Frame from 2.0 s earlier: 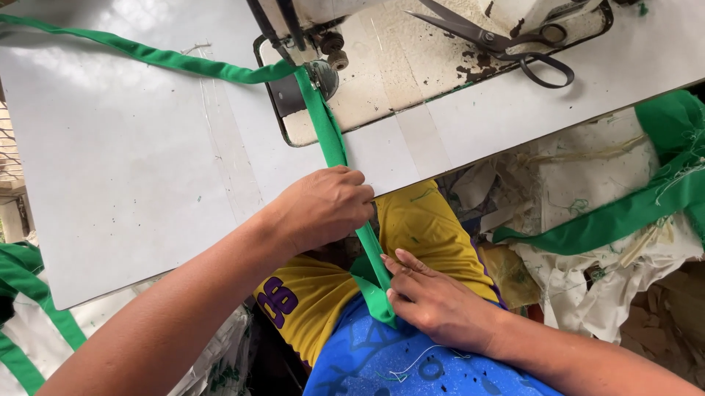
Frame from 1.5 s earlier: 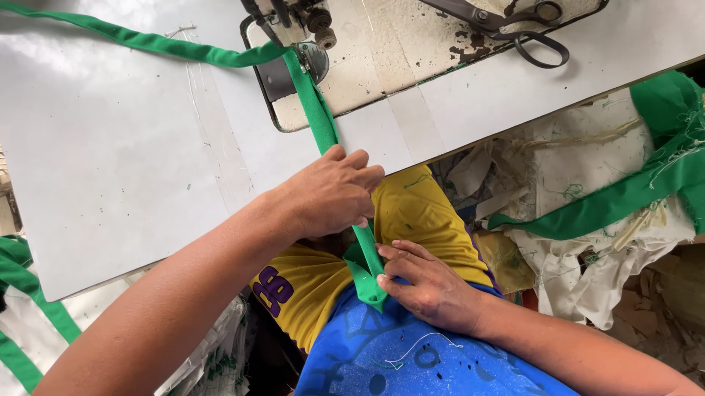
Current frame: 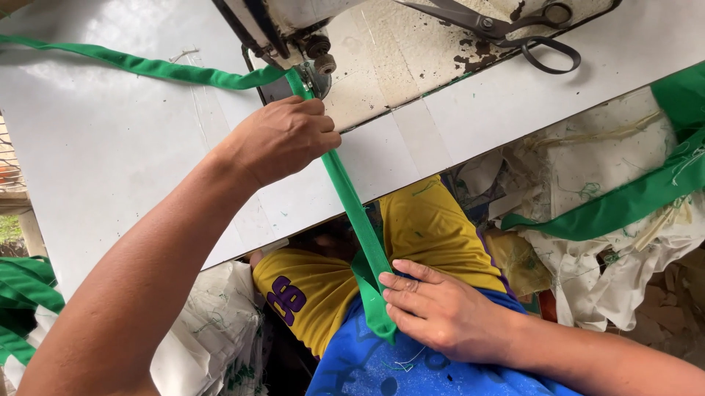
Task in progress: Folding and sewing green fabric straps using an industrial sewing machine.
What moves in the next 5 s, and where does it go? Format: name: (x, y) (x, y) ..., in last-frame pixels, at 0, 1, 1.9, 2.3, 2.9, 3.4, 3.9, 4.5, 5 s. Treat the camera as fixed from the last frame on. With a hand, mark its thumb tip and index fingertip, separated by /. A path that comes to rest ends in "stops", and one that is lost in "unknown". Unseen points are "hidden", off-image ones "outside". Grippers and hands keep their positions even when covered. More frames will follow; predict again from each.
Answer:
long green fabric strap: (339, 178) (330, 165) (336, 176) (339, 186) (340, 195) (338, 189) (323, 153) (319, 141) (316, 142)
left hand: (316, 134)/(308, 152) (293, 121)/(297, 121) (301, 103)/(299, 111) (335, 164)/(324, 142) (331, 149)/(318, 127) (349, 202)/(338, 193) (327, 153)/(316, 141) (324, 143)/(313, 130) (333, 179)/(325, 175)
right hand: (397, 317)/(392, 310) (387, 317)/(381, 315) (392, 325)/(382, 319) (391, 314)/(379, 306) (392, 315)/(378, 307) (388, 316)/(376, 306) (359, 260)/(349, 250) (347, 214)/(342, 214) (350, 214)/(343, 212)

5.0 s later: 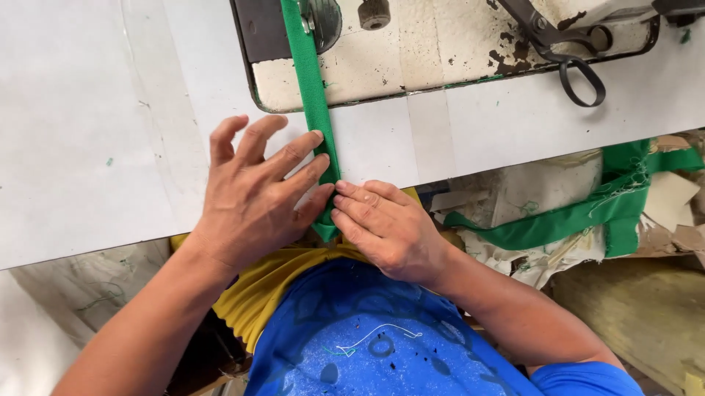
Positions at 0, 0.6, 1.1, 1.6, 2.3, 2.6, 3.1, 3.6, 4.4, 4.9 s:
long green fabric strap: (317, 116) (309, 68) (306, 97) (300, 76) (309, 124) (309, 83) (320, 127) (322, 161) (338, 219) (337, 226)
left hand: (332, 172)/(321, 163) (312, 74)/(299, 50) (291, 30)/outside (267, 24)/outside (317, 277)/(311, 262) (279, 252)/(277, 232) (351, 316)/(344, 292) (335, 318)/(338, 308) (345, 347)/(352, 354) (357, 357)/(356, 364)
right hand: (345, 221)/(333, 214) (321, 113)/(310, 103) (326, 86)/(312, 66) outside/(343, 382) (337, 352)/(320, 319) (343, 247)/(338, 230) (361, 295)/(358, 289) (357, 316)/(366, 315) (367, 337)/(383, 340) (369, 356)/(379, 363)

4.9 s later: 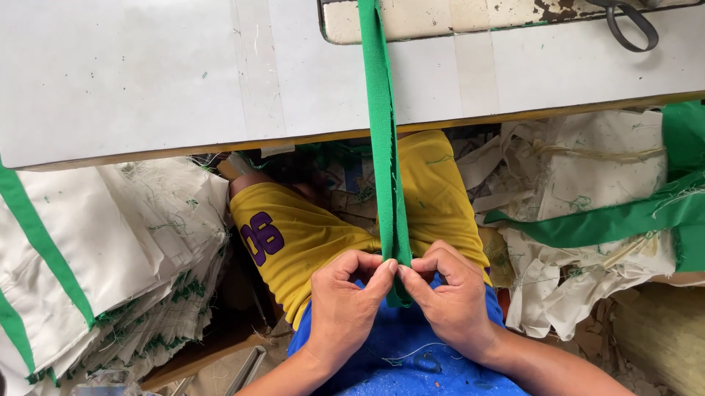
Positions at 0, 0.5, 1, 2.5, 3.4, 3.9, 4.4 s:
long green fabric strap: (382, 137) (381, 142) (366, 142) (379, 72) (381, 102) (381, 111) (386, 115)
left hand: (391, 264)/(389, 272) (389, 270)/(391, 271) (366, 263)/(362, 282) (394, 148)/(376, 152) (396, 180)/(393, 182) (398, 187)/(393, 177) (363, 82)/(370, 87)
right hand: (403, 268)/(412, 275) (397, 275)/(398, 267) (393, 303)/(381, 281) (411, 232)/(408, 242) (412, 250)/(399, 245) (405, 248)/(395, 247) (406, 255)/(394, 246)

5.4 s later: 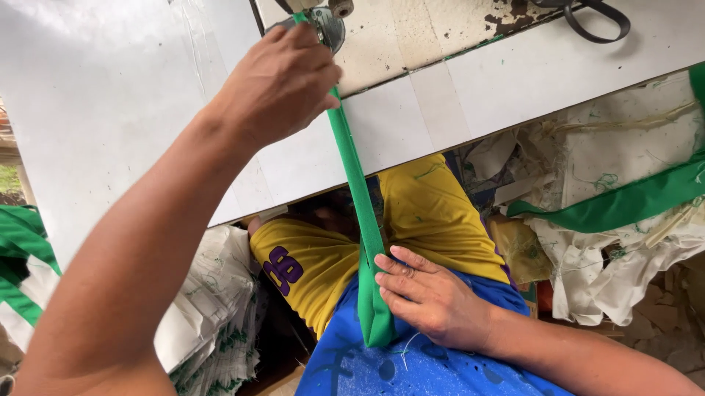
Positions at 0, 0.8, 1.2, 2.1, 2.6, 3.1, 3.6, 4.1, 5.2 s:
long green fabric strap: (351, 165) (346, 158) (352, 161) (348, 160) (344, 152) (345, 151) (343, 148) (339, 146) (335, 128)
left hand: (335, 104)/(319, 91) (315, 86)/(318, 101) (329, 121)/(329, 104) (352, 155)/(339, 120) (338, 123)/(327, 87) (344, 152)/(338, 128) (346, 164)/(336, 126) (351, 171)/(340, 140) (344, 141)/(332, 108)
right hand: (395, 301)/(384, 295) (402, 324)/(390, 317) (401, 304)/(393, 294) (391, 302)/(382, 290) (375, 264)/(369, 256) (382, 263)/(376, 261) (383, 266)/(372, 262) (390, 263)/(376, 255) (369, 212)/(355, 203)

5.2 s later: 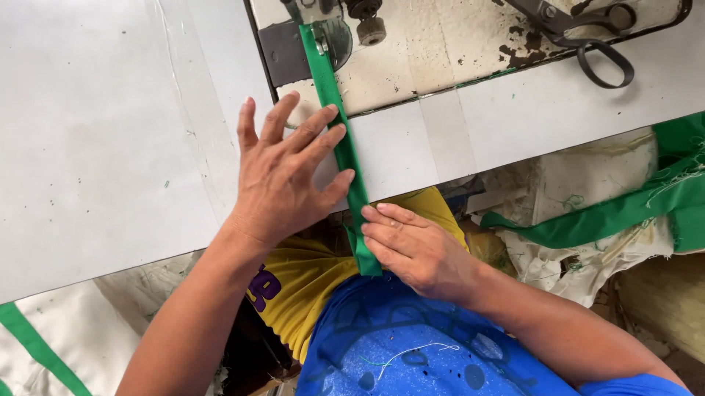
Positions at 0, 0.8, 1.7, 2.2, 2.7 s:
long green fabric strap: (345, 154) (335, 136) (327, 105) (325, 97) hidden
left hand: (352, 168)/(342, 131) (334, 126)/(329, 110) (325, 92)/(309, 58) outside unknown
right hand: (380, 250)/(363, 237) (358, 203)/(347, 198) (334, 124)/(327, 119) (323, 85)/(306, 80) (384, 236)/(376, 234)

